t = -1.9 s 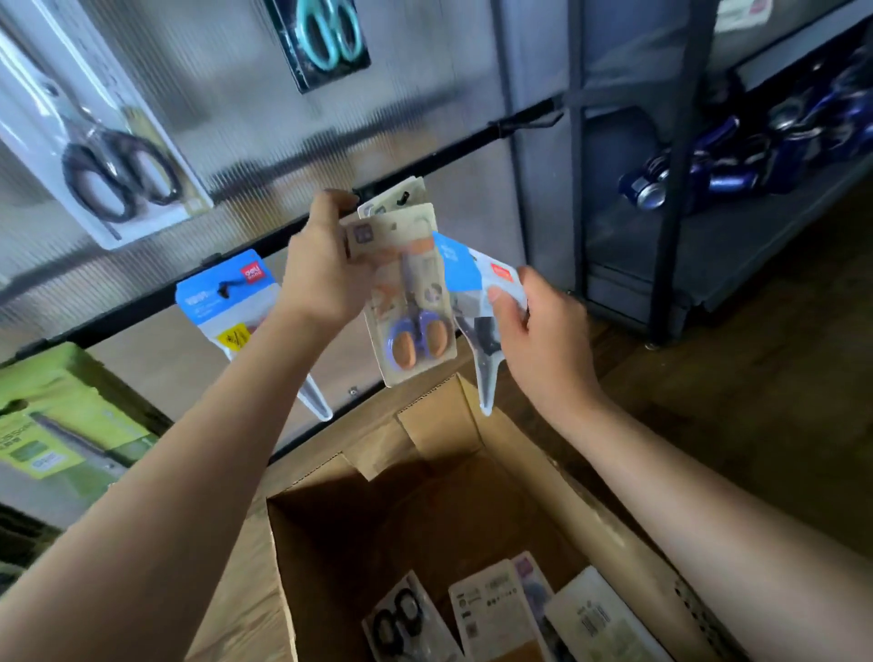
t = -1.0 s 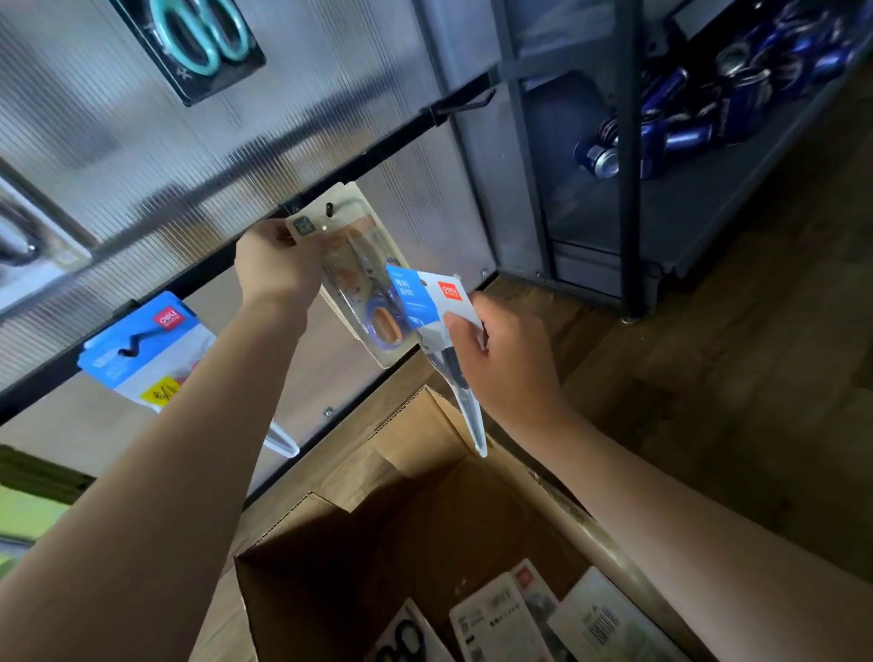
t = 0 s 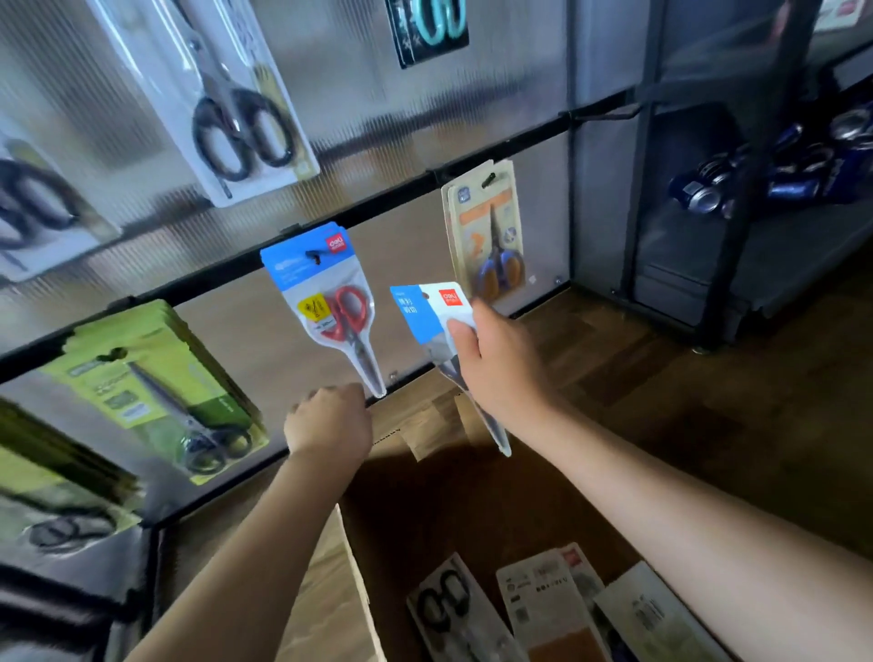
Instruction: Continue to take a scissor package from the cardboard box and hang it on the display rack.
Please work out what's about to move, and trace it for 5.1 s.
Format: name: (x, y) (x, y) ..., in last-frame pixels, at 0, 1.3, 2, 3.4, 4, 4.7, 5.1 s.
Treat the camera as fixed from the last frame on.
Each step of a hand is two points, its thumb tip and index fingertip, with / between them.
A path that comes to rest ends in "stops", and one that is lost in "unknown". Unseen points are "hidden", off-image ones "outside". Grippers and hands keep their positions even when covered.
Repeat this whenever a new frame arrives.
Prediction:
blue-and-white pouch of black scissors: (445, 348) (357, 316) (342, 312) stops
green pack of black scissors: hidden hidden outside outside (482, 614) (440, 521) (372, 433)
white pack of black scissors: (548, 609) (548, 609) (548, 609) (548, 609) (543, 568) (527, 493) (501, 462)
green pack of black scissors: hidden hidden hidden hidden (465, 533) (430, 442) (430, 442)
left hand: (357, 400)/(359, 395) (344, 438)/(348, 438) (387, 440)/(388, 442) (497, 593)/(489, 578) (440, 546)/(440, 502) (401, 422)/(399, 422) (333, 386)/(343, 377)
right hand: (448, 317)/(455, 322) (347, 265)/(356, 290) (378, 295)/(393, 312) outside outside/(543, 631) (547, 517)/(514, 508) (508, 430)/(509, 433)

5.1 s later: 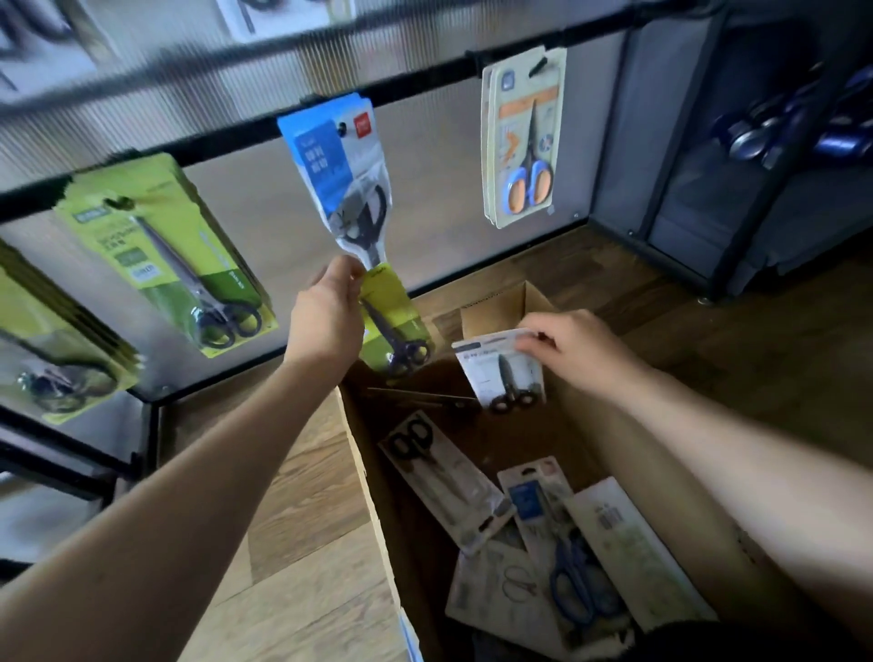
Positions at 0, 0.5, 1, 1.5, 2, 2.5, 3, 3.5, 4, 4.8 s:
green pack of black scissors: (386, 321) (376, 340) (274, 278) (145, 330) (79, 369) (81, 351) (62, 368) stops
white pack of black scissors: (502, 373) (437, 370) (337, 290) (191, 332) (156, 352) (163, 349) (170, 299) (71, 120) outside outside
left hand: (347, 275)/(356, 270) (350, 267)/(347, 261) (178, 165)/(185, 195) outside outside outside outside outside outside outside
right hand: (515, 342)/(515, 345) (452, 309)/(448, 309) (299, 190)/(311, 196) (119, 223)/(163, 246) (85, 264)/(123, 281) (76, 266)/(116, 284) (68, 184)/(77, 195) outside outside outside

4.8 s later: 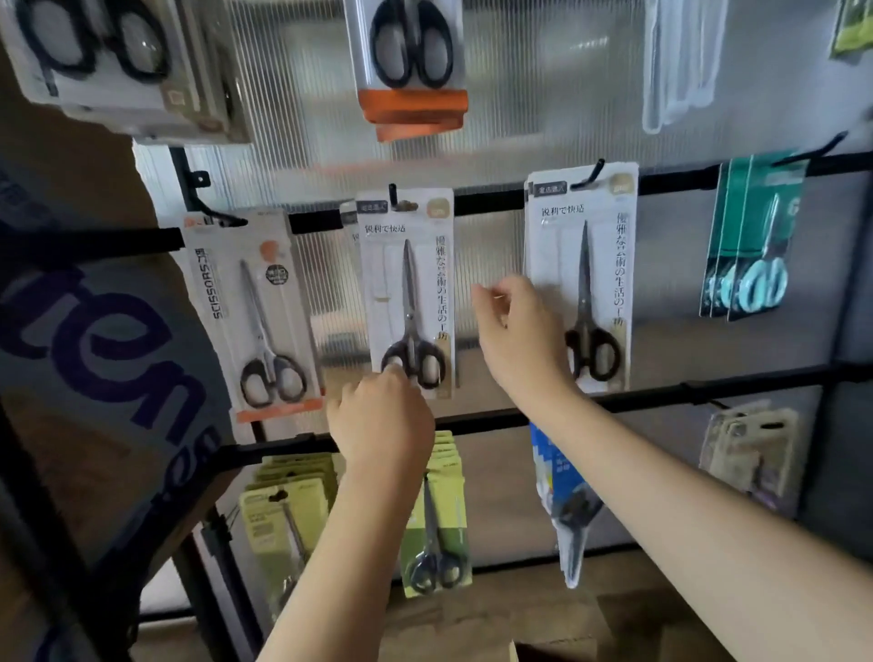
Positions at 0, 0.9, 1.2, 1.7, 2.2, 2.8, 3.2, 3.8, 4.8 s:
green pack of black scissors: hidden outside outside outside outside outside outside (565, 638) (409, 515)
white pack of black scissors: outside outside outside outside outside outside outside outside (474, 408)
left hand: (404, 376)/(397, 382) outside/(617, 661) outside outside outside/(605, 661) (596, 652)/(623, 617) (571, 616)/(575, 591) (545, 569)/(532, 551) (349, 419)/(374, 383)
right hand: (478, 279)/(485, 289) outside outside outside outside outside outside (679, 608)/(670, 613) (470, 309)/(451, 288)

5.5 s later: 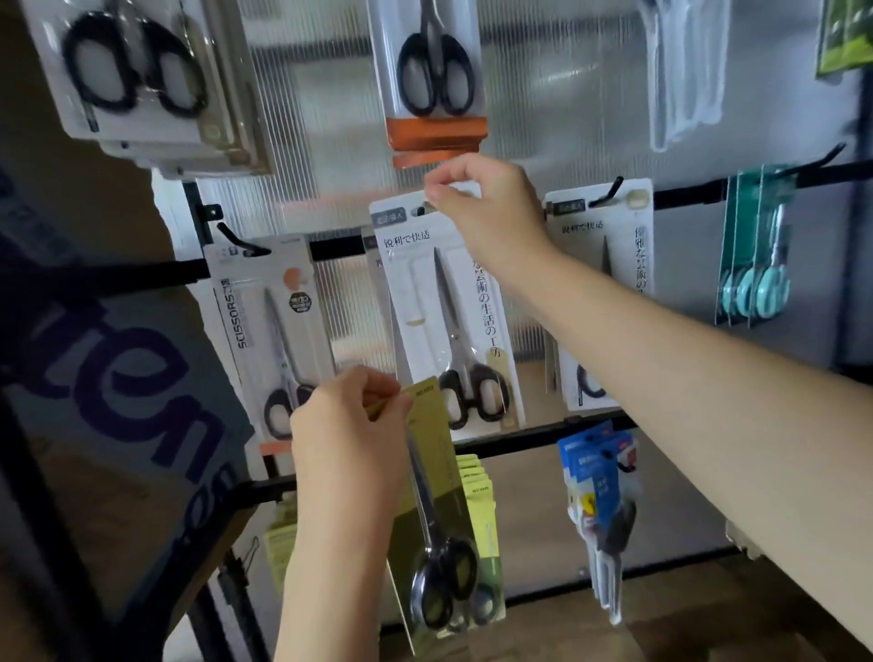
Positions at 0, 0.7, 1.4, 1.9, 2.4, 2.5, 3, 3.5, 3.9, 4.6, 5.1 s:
green pack of black scissors: (430, 516) (478, 499) (769, 515) outside outside outside outside outside stops
white pack of black scissors: (447, 314) (425, 307) hidden hidden hidden hidden hidden hidden hidden hidden hidden
left hand: (405, 384)/(401, 380) (433, 395)/(452, 361) (849, 428)/(854, 414) outside outside outside outside outside outside/(789, 640) outside outside
right hand: (432, 186)/(424, 186) (471, 260)/(475, 233) outside outside outside outside outside outside outside/(872, 603) outside unknown

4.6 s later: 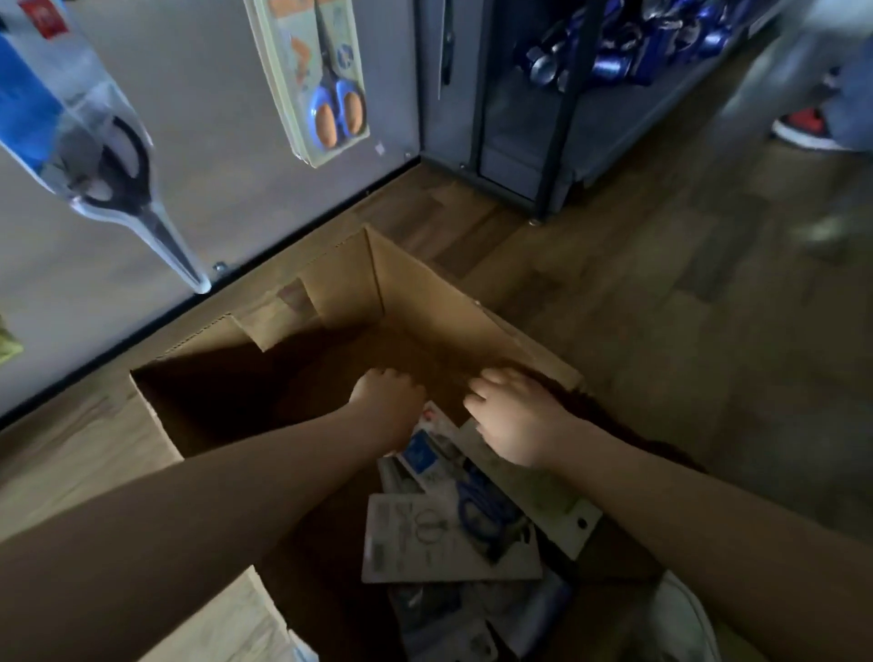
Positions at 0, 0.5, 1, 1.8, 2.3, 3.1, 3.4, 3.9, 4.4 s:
green pack of black scissors with pale back: (535, 489) (515, 456) (498, 427) (433, 318) (404, 82) outside outside outside (461, 1)
white pack of blue scissors: (464, 485) (464, 485) (458, 462) (317, 270) outside outside outside outside outside
left hand: (407, 424)/(412, 392) (430, 447)/(403, 398) (413, 424)/(397, 403) (320, 210)/(316, 202) outside outside outside outside outside

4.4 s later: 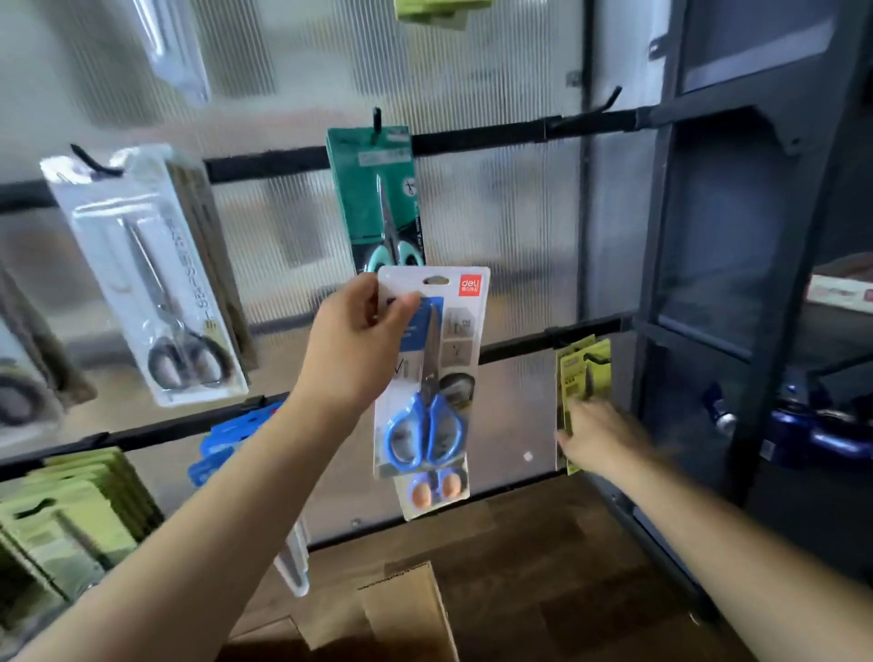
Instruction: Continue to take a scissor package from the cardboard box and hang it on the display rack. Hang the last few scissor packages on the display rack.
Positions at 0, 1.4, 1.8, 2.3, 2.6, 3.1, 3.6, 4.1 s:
white pack of blue scissors: (430, 371) (586, 206) (562, 214) (568, 208) (568, 208) hidden hidden hidden
left hand: (414, 285)/(401, 316) (595, 91)/(590, 107) (561, 125)/(552, 140) (545, 293)/(536, 273) (494, 466)/(503, 446) outside outside outside
right hand: (554, 425)/(568, 416) (618, 292)/(627, 263) (604, 292)/(616, 264) (558, 335)/(570, 291) (510, 414)/(514, 366) (409, 654)/(414, 595) outside outside

